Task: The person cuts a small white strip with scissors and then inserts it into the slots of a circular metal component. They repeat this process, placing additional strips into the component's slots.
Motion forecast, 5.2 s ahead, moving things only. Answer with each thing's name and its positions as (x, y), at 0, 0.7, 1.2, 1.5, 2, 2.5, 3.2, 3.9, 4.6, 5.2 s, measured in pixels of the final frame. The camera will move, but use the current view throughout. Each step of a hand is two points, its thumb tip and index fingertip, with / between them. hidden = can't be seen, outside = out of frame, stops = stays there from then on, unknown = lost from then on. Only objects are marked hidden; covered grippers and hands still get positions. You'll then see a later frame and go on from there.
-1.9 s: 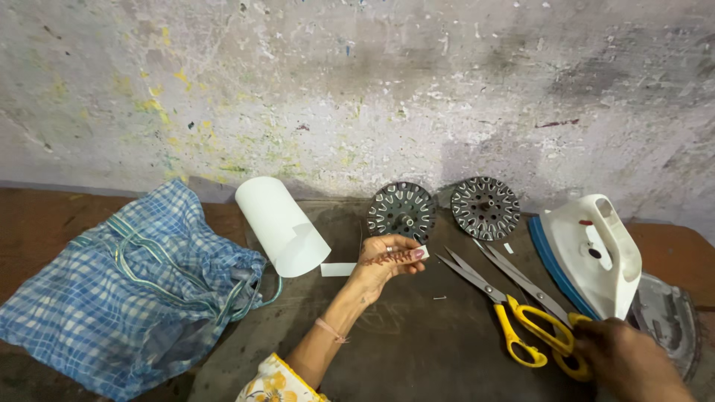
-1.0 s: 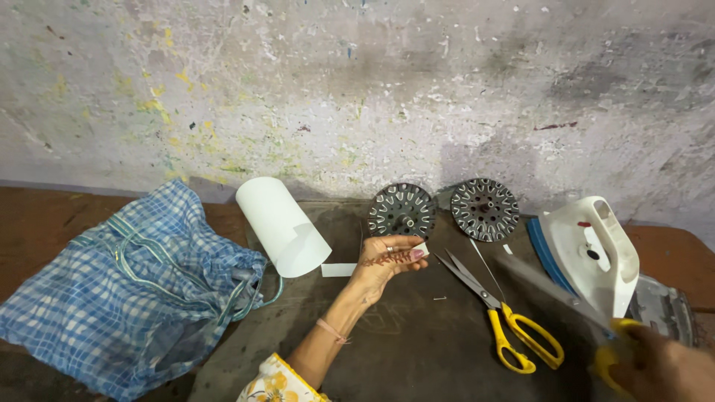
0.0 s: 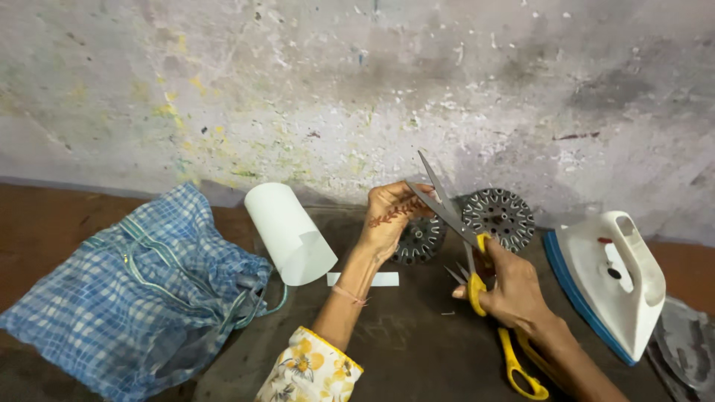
large yellow-handled scissors: (468, 236) (469, 243) (471, 242) (480, 237) (472, 242) (471, 242) (469, 246) (469, 250) stops
left hand: (424, 202)/(429, 192) (433, 208)/(438, 204) (434, 214)/(439, 208) (438, 214)/(445, 209) (430, 211)/(434, 204) (429, 209)/(432, 201) (431, 211)/(435, 206) (430, 212)/(433, 207) stops

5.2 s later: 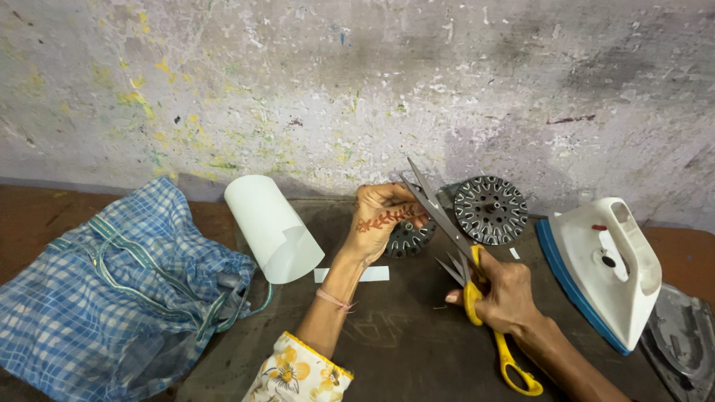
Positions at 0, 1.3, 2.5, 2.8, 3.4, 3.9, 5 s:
large yellow-handled scissors: (464, 246) (470, 239) (468, 243) (467, 244) (467, 244) (468, 244) (492, 237)
left hand: (417, 204)/(419, 202) (419, 207)/(430, 208) (427, 216)/(435, 219) (426, 217)/(435, 215) (427, 220)/(435, 217) (425, 219)/(434, 214) (427, 211)/(433, 209)
right hand: (450, 297)/(464, 256) (444, 291)/(481, 255) (445, 301)/(469, 248) (445, 301)/(468, 249) (446, 300)/(466, 250) (444, 301)/(466, 251) (456, 271)/(481, 250)

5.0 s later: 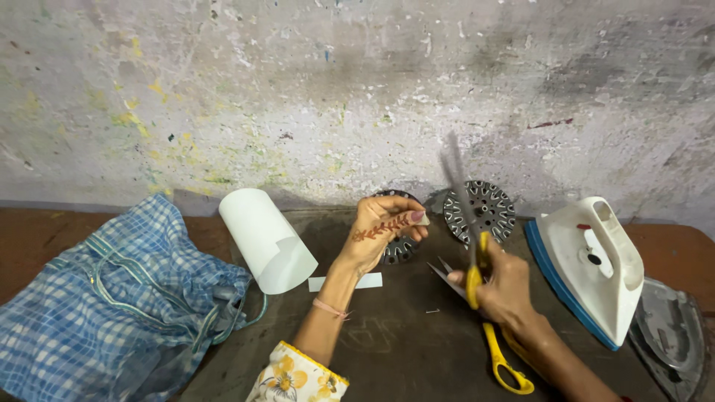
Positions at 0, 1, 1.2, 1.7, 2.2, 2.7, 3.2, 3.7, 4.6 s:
large yellow-handled scissors: (474, 237) (501, 297) stops
small white strip piece: (422, 220) (401, 202) (410, 211) (423, 215) (423, 214) (419, 216) (419, 222) (420, 219) (404, 285)
left hand: (416, 215)/(422, 213) (396, 203)/(399, 195) (404, 208)/(405, 204) (417, 213)/(415, 213) (418, 215)/(417, 208) (415, 215)/(415, 206) (417, 217)/(416, 214) (416, 214)/(416, 210) (398, 286)/(397, 281)
right hand: (447, 272)/(471, 251) (506, 283)/(503, 262) (436, 229)/(440, 207) (417, 224)/(425, 200) (421, 224)/(429, 194) (417, 229)/(423, 203) (418, 231)/(422, 211) (427, 222)/(426, 214) (413, 288)/(410, 284)

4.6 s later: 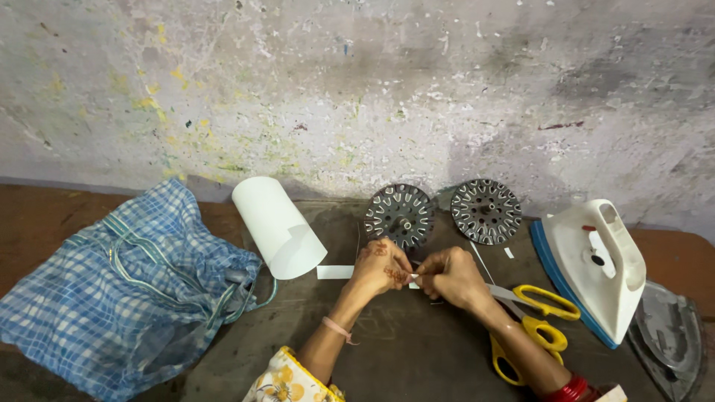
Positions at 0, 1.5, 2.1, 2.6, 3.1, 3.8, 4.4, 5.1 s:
right hand: (423, 279)/(420, 275) (417, 281)/(422, 272) (424, 279)/(425, 273) (423, 279)/(423, 271) (421, 282)/(419, 271) (425, 283)/(421, 278) (429, 282)/(419, 276) (437, 287)/(425, 275)

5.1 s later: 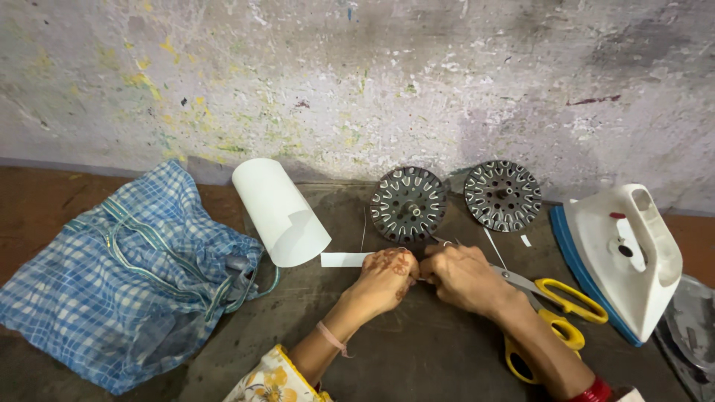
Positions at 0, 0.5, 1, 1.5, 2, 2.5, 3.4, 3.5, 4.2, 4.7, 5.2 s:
small white strip piece: hidden (416, 278) (420, 264) (420, 255) (422, 243) (424, 249) (422, 241) (423, 242) (424, 241) (425, 247) (421, 249)
left hand: (406, 279)/(413, 275) (409, 279)/(413, 272) (414, 248)/(415, 259) (414, 250)/(415, 247) (414, 249)/(415, 233) (422, 251)/(421, 243) (418, 246)/(420, 240) stops
right hand: (443, 284)/(430, 270) (436, 285)/(423, 273) (429, 267)/(429, 258) (423, 264)/(421, 249) (431, 249)/(428, 242) (429, 250)/(425, 243) (429, 251)/(426, 235) (428, 251)/(424, 238) (435, 245)/(429, 231) (433, 247)/(432, 248) (428, 249)/(422, 246)

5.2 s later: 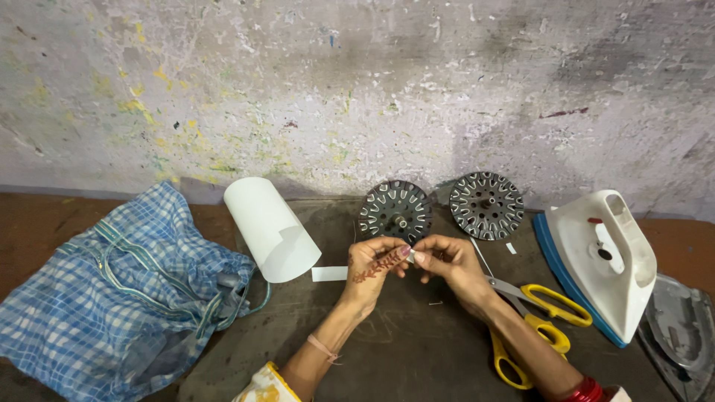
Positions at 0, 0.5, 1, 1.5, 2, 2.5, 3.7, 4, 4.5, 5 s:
left hand: (406, 250)/(409, 247) (407, 250)/(411, 248) (405, 261)/(409, 261) (398, 244)/(402, 242) (409, 249)/(412, 251) (409, 249)/(412, 251) (408, 252)/(412, 253) (410, 261)/(414, 265) (398, 244)/(402, 248) (405, 248)/(408, 249)

